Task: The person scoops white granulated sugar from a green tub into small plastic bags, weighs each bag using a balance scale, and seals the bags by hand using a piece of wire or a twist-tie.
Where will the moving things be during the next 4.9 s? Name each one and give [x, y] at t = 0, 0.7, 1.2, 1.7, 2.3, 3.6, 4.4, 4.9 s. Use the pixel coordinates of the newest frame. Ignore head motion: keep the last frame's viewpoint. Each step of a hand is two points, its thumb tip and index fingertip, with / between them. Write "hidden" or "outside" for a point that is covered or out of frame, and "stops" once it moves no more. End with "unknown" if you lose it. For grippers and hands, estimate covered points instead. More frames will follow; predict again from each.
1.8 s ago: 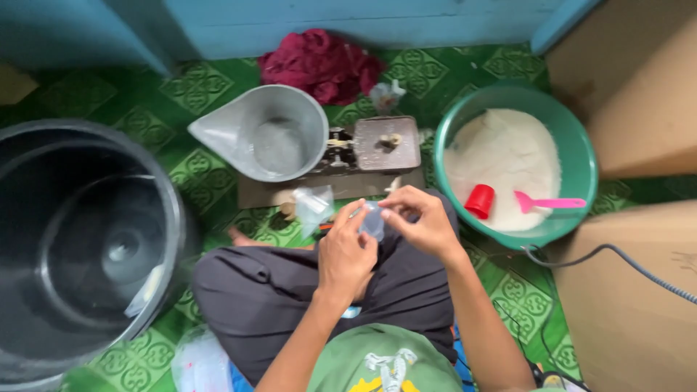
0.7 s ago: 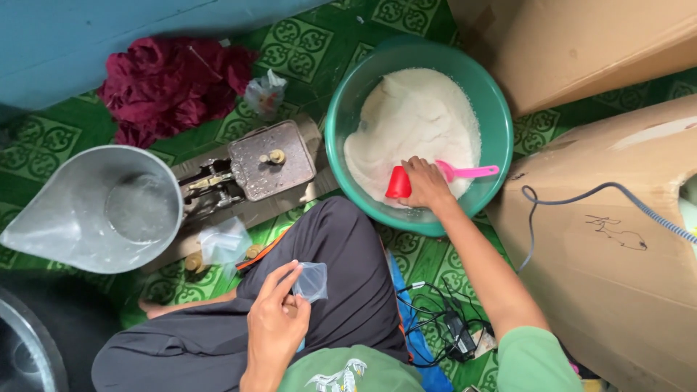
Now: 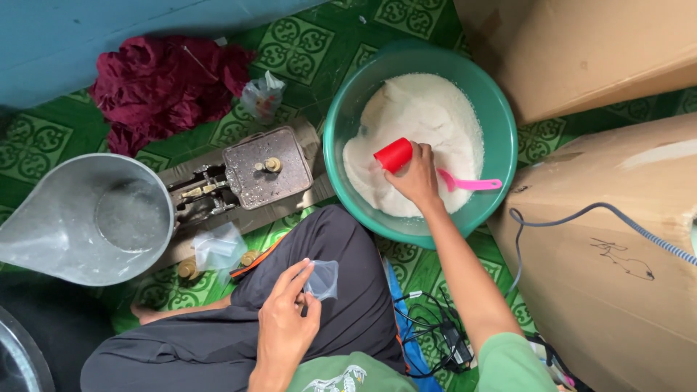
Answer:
small clear plastic bag: [321, 280] [347, 253] [376, 205] [385, 188] [381, 184] [356, 208] [353, 192] [369, 181]
red plastic cup: [394, 155] [416, 164] [442, 158] [425, 166] [419, 171] [401, 172] [404, 163] [438, 147]
left hand: [307, 296]/[314, 268] [329, 264]/[340, 236] [365, 214]/[367, 186] [384, 197]/[378, 163] [396, 197]/[388, 168] [347, 229]/[347, 194] [343, 212]/[344, 179] [364, 196]/[361, 166]
right hand: [385, 175]/[409, 146] [419, 167]/[436, 148] [444, 170]/[470, 137] [411, 196]/[454, 132] [408, 204]/[451, 135] [390, 184]/[416, 164] [403, 165]/[423, 157] [433, 155]/[465, 126]

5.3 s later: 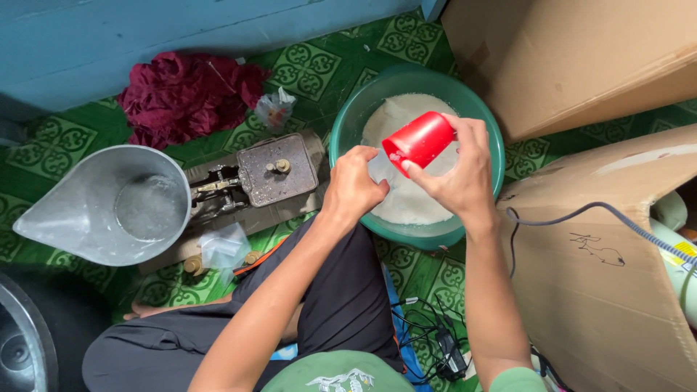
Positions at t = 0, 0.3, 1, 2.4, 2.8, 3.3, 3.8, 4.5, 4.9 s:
small clear plastic bag: [380, 170] [380, 170] [379, 173] [352, 190] [359, 180] [370, 172] [380, 174] [378, 176] [376, 179]
red plastic cup: [418, 143] [412, 144] [407, 147] [382, 180] [407, 165] [430, 147] [411, 149] [407, 150] [420, 139]
left hand: [383, 184]/[376, 152] [385, 184]/[379, 153] [389, 186]/[384, 158] [348, 208]/[346, 178] [353, 194]/[352, 165] [369, 185]/[365, 156] [384, 187]/[380, 158] [384, 189]/[381, 158] [373, 191]/[370, 161]
right hand: [407, 167]/[443, 113] [403, 177]/[433, 117] [402, 182]/[427, 118] [370, 187]/[394, 179] [405, 168]/[426, 159] [426, 163]/[459, 126] [401, 184]/[435, 123] [401, 186]/[433, 122] [413, 155]/[450, 122]

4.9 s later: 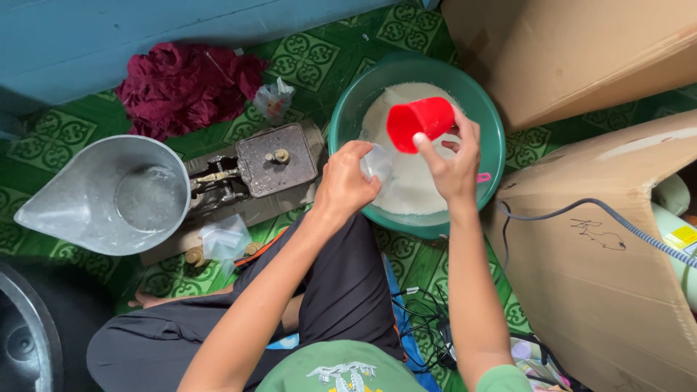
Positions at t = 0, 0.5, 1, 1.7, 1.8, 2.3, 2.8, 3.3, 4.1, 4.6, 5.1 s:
small clear plastic bag: [376, 166] [352, 176] [345, 178] [357, 165] [362, 164] [370, 162] [368, 163] [360, 170] [321, 217] [286, 239] [218, 276]
red plastic cup: [419, 124] [387, 167] [381, 168] [419, 137] [419, 133] [401, 133] [397, 135] [411, 132] [377, 181] [370, 185] [370, 185]
left hand: [373, 178]/[370, 147] [347, 195]/[346, 163] [341, 195]/[339, 163] [355, 183]/[352, 152] [361, 181]/[357, 150] [376, 176]/[369, 145] [376, 176]/[369, 146] [361, 190]/[355, 158] [317, 238]/[310, 200] [285, 262]/[276, 223] [217, 288]/[210, 264]
right hand: [413, 140]/[450, 107] [378, 180]/[402, 160] [371, 177]/[393, 165] [413, 149]/[442, 123] [413, 149]/[448, 112] [389, 166]/[425, 106] [387, 171]/[421, 107] [403, 147]/[437, 121] [372, 184]/[394, 165] [339, 186]/[343, 165] [219, 258]/[216, 256]

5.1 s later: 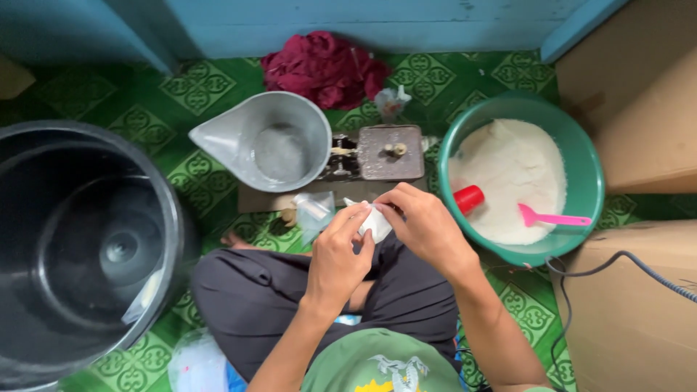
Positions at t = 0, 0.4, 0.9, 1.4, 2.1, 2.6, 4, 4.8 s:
small clear plastic bag: [374, 222] [343, 222] [323, 218] [309, 218] [316, 225] [319, 225] [309, 148] [317, 147]
left hand: [368, 233]/[370, 210] [330, 233]/[321, 233] [287, 238]/[297, 217] [276, 230]/[286, 209] [271, 202]/[304, 190] [284, 202]/[309, 202] [288, 152]/[279, 132] [305, 151]/[296, 133]
right hand: [380, 207]/[378, 205] [339, 215]/[335, 210] [320, 217]/[318, 213] [297, 207]/[290, 199] [283, 226]/[270, 222] [282, 228]/[275, 224] [308, 122]/[305, 119] [305, 131]/[312, 121]

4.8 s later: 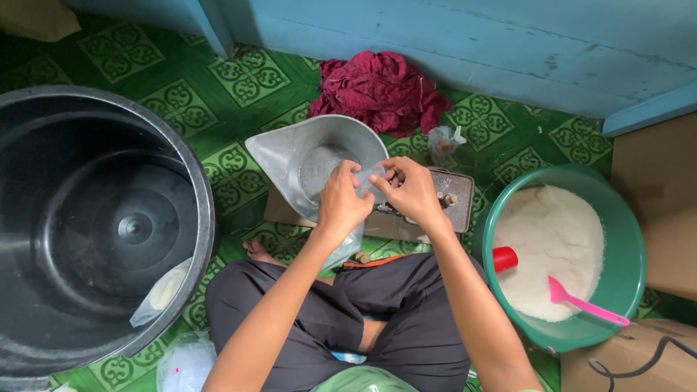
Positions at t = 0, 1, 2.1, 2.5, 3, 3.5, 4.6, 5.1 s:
red plastic cup: [503, 259] [503, 259] [503, 259] [503, 259] [503, 259] [504, 260] [521, 237] [527, 243]
left hand: [365, 193]/[358, 171] [374, 195]/[360, 172] [378, 185]/[370, 193] [368, 215]/[372, 206] [346, 326]/[349, 317] [352, 343]/[350, 332] [361, 321]/[350, 302] [375, 315]/[358, 301]
right hand: [374, 177]/[381, 166] [385, 181]/[386, 168] [384, 192]/[385, 187] [417, 197]/[418, 186] [547, 241]/[532, 240] [528, 260]/[529, 261] [513, 246]/[545, 237] [541, 250]/[551, 243]

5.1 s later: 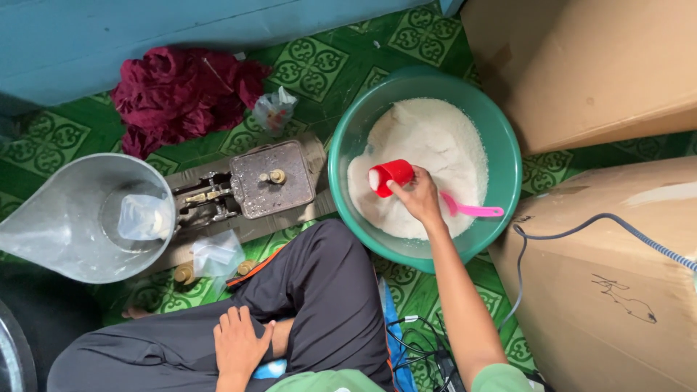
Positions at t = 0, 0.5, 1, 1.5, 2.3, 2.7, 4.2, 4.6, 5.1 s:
red plastic cup: [391, 177] [415, 181] [328, 171] [152, 205] [26, 232] [21, 236] [23, 233] [25, 230] [21, 234]
left hand: [270, 323]/[245, 320] [267, 319]/[245, 313] [261, 314]/[243, 318] [259, 316]/[245, 321] stops
right hand: [390, 185]/[409, 168] [417, 186]/[436, 170] [344, 174]/[365, 143] [176, 208]/[204, 162] [79, 248]/[80, 184] [84, 249]/[71, 192] [91, 246]/[62, 194] [84, 241]/[76, 186] [81, 248]/[69, 192]

